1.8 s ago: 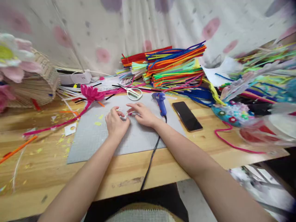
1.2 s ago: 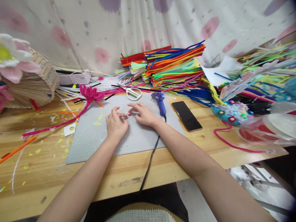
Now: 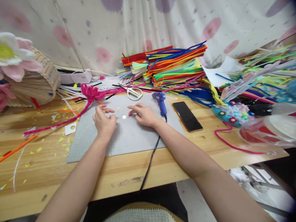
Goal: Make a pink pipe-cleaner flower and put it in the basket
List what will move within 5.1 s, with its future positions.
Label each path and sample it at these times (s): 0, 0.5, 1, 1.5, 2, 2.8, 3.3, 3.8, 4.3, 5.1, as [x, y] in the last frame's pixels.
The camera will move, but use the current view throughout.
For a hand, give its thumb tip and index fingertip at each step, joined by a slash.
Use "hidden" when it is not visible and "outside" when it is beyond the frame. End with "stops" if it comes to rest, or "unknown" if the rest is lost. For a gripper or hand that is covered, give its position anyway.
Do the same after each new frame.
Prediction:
thin white flower stamen: [118, 109] [118, 109] [118, 109] [119, 108] [126, 108] [128, 113] [129, 114] [129, 114] hidden hidden
left hand: [111, 117]/[107, 106] [111, 111]/[108, 103] [117, 113]/[117, 105] [117, 112]/[117, 107] [124, 110]/[116, 106] [123, 114]/[117, 105] [131, 116]/[128, 107] [129, 115]/[128, 108] [129, 114]/[129, 109] [131, 117]/[131, 108]
right hand: [137, 115]/[127, 107] [142, 110]/[135, 101] [142, 109]/[136, 102] [142, 109]/[136, 101] [136, 108]/[133, 101] [130, 110]/[130, 103] [131, 110]/[132, 104] [131, 110]/[133, 103] [136, 111]/[134, 104] [137, 114]/[128, 106]

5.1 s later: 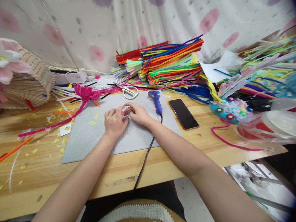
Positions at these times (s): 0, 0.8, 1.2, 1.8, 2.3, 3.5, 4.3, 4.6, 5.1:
left hand: [125, 117]/[125, 108] [114, 121]/[117, 106] [117, 122]/[123, 106] [117, 121]/[123, 106] [118, 121]/[124, 106] [112, 117]/[113, 101] [110, 109]/[106, 102] [108, 109]/[104, 103] [108, 109]/[103, 103]
right hand: [132, 113]/[123, 106] [132, 113]/[122, 106] [132, 113]/[123, 106] [132, 114]/[124, 104] [132, 113]/[125, 104] [135, 110]/[129, 100] stops

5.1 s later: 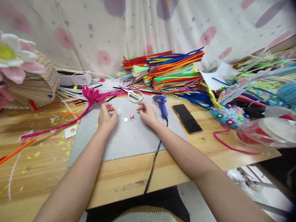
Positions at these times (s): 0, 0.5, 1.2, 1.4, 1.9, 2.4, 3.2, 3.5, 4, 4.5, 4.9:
thin white flower stamen: [119, 110] [118, 110] [117, 111] [117, 112] [114, 111] [116, 111] [118, 113] [125, 113] [130, 112] stops
left hand: [115, 111]/[111, 106] [115, 111]/[111, 106] [112, 109]/[106, 106] [111, 108]/[106, 105] [111, 109]/[106, 105] [113, 107]/[107, 106] [117, 111]/[114, 107] [124, 111]/[123, 106] [131, 113]/[132, 108] stops
right hand: [142, 112]/[138, 105] [140, 112]/[137, 105] [140, 112]/[136, 105] [140, 112]/[136, 105] [140, 112]/[136, 105] [140, 112]/[136, 105] [140, 112]/[136, 105] [140, 112]/[137, 104] [139, 112]/[136, 105] [140, 112]/[135, 104] [139, 114]/[130, 109]

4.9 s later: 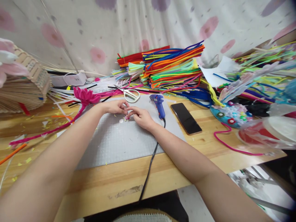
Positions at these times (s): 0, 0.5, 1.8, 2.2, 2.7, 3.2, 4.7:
thin white flower stamen: hidden hidden [107, 115] [106, 118] [100, 121] [107, 120] [126, 113]
left hand: [128, 116]/[129, 110] [128, 116]/[129, 109] [108, 104]/[107, 101] [99, 104]/[98, 104] [93, 108]/[90, 107] [108, 116]/[107, 109] [127, 111]/[128, 103]
right hand: [135, 116]/[125, 110] [134, 117]/[125, 111] [136, 115]/[128, 108] [121, 119]/[119, 108] [108, 120]/[106, 104] [111, 120]/[110, 106] [137, 111]/[135, 105]

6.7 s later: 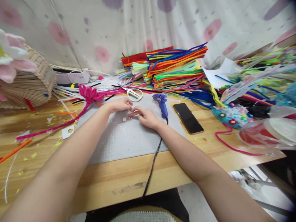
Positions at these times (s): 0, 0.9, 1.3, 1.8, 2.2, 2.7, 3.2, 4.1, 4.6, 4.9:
left hand: [132, 110]/[133, 104] [121, 117]/[130, 106] [120, 118]/[130, 104] [122, 118]/[129, 105] [122, 117]/[130, 103] [121, 118]/[130, 105] [120, 117]/[127, 102] [120, 116]/[127, 103] [108, 108]/[102, 100] [109, 120]/[110, 110]
right hand: [141, 118]/[131, 111] [142, 118]/[131, 112] [141, 118]/[130, 111] [141, 118]/[130, 110] [141, 118]/[130, 111] [141, 118]/[131, 112] [142, 115]/[133, 103] [144, 113]/[136, 102] [141, 110]/[139, 108] [140, 109]/[139, 109]

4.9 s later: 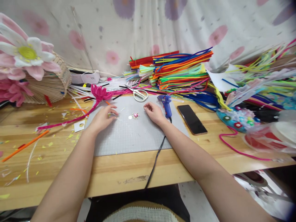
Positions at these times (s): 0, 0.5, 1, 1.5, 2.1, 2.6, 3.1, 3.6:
thin white flower stamen: hidden [121, 111] [132, 112] [135, 113] [139, 113] [137, 115] stops
left hand: [116, 117]/[117, 108] [117, 117]/[119, 111] [131, 108]/[127, 107] [134, 111]/[132, 108] [124, 112]/[120, 107] [126, 120]/[132, 103] [128, 120]/[134, 104] [127, 121]/[135, 105]
right hand: [145, 109]/[144, 108] [145, 109]/[144, 108] [133, 111]/[136, 102] [133, 109]/[137, 102] [141, 112]/[141, 104] [140, 115]/[136, 104] stops

